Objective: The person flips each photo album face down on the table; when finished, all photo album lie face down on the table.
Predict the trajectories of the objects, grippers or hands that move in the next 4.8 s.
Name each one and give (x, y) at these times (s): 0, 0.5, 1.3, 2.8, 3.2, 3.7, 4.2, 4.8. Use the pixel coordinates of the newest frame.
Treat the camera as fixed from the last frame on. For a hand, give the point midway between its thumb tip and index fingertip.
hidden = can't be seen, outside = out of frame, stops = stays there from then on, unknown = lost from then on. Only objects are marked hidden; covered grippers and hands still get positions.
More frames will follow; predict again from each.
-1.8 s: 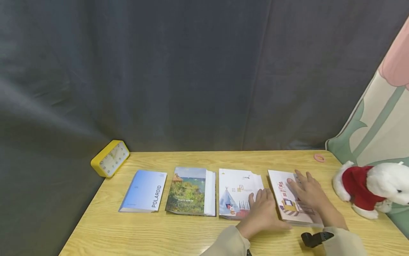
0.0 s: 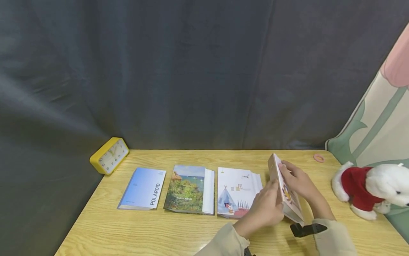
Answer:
pink photo album with room illustration: (286, 190) (286, 186) (290, 187) (302, 193) (302, 196) (301, 201) stops
left hand: (284, 191) (292, 191) (296, 201) (296, 207) (297, 211) (297, 213) (284, 201) (235, 193)
right hand: (285, 163) (286, 159) (296, 159) (317, 170) (315, 177) (315, 183) (293, 169) (254, 166)

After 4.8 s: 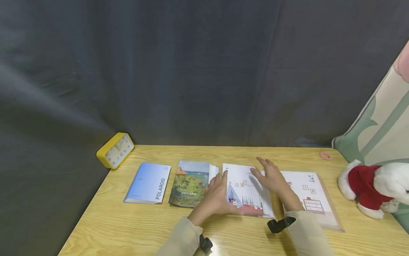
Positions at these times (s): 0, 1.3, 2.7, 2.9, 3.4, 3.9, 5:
white and blue photo album with tent illustration: (247, 191) (248, 189) (243, 183) (243, 182) (244, 181) (246, 181) (251, 181)
left hand: (240, 189) (235, 193) (237, 182) (239, 182) (246, 184) (245, 184) (253, 195)
right hand: (259, 163) (256, 170) (247, 158) (246, 155) (249, 152) (253, 153) (261, 152)

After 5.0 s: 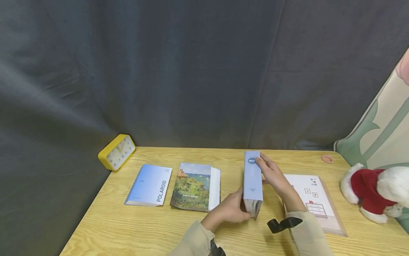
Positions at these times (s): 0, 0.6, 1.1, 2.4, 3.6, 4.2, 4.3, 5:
white and blue photo album with tent illustration: (253, 183) (255, 183) (256, 188) (254, 193) stops
left hand: (255, 198) (249, 197) (250, 199) (244, 202) (185, 196) (187, 193) (187, 192) (184, 190)
right hand: (263, 155) (269, 156) (269, 165) (265, 174) (213, 167) (213, 167) (212, 167) (208, 167)

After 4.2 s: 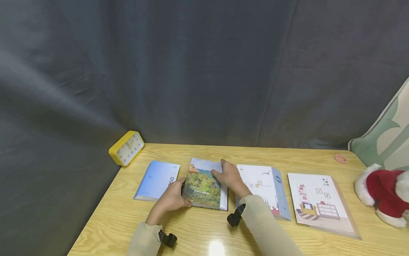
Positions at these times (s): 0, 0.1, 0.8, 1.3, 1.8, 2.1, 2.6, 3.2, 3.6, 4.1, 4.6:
green photo album with landscape painting: (205, 184) (205, 184) (203, 183) (203, 181) (204, 178) (207, 178) (211, 178) stops
left hand: (194, 190) (195, 190) (192, 187) (192, 182) (197, 177) (202, 178) (212, 180) (213, 182) (223, 190) (215, 188) (209, 187)
right hand: (220, 165) (220, 165) (215, 165) (216, 164) (216, 160) (215, 155) (218, 149) (221, 150) (220, 150) (220, 150) (224, 152)

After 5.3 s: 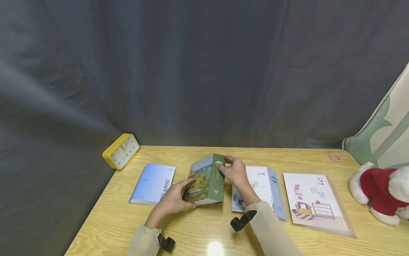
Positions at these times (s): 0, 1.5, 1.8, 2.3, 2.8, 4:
left hand: (200, 191) (193, 192) (171, 181) (150, 185) (148, 190) (147, 188)
right hand: (225, 161) (217, 170) (203, 161) (183, 164) (174, 169) (168, 173)

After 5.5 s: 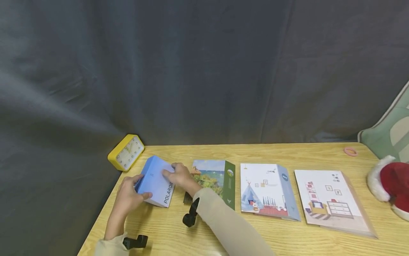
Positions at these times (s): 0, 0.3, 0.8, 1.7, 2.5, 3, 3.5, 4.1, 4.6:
left hand: (150, 185) (152, 185) (156, 184) (162, 192) (163, 194) (159, 195) (152, 198) (149, 199) (149, 200)
right hand: (172, 167) (170, 164) (168, 156) (169, 156) (171, 157) (172, 160) (173, 164) (173, 170) (174, 172)

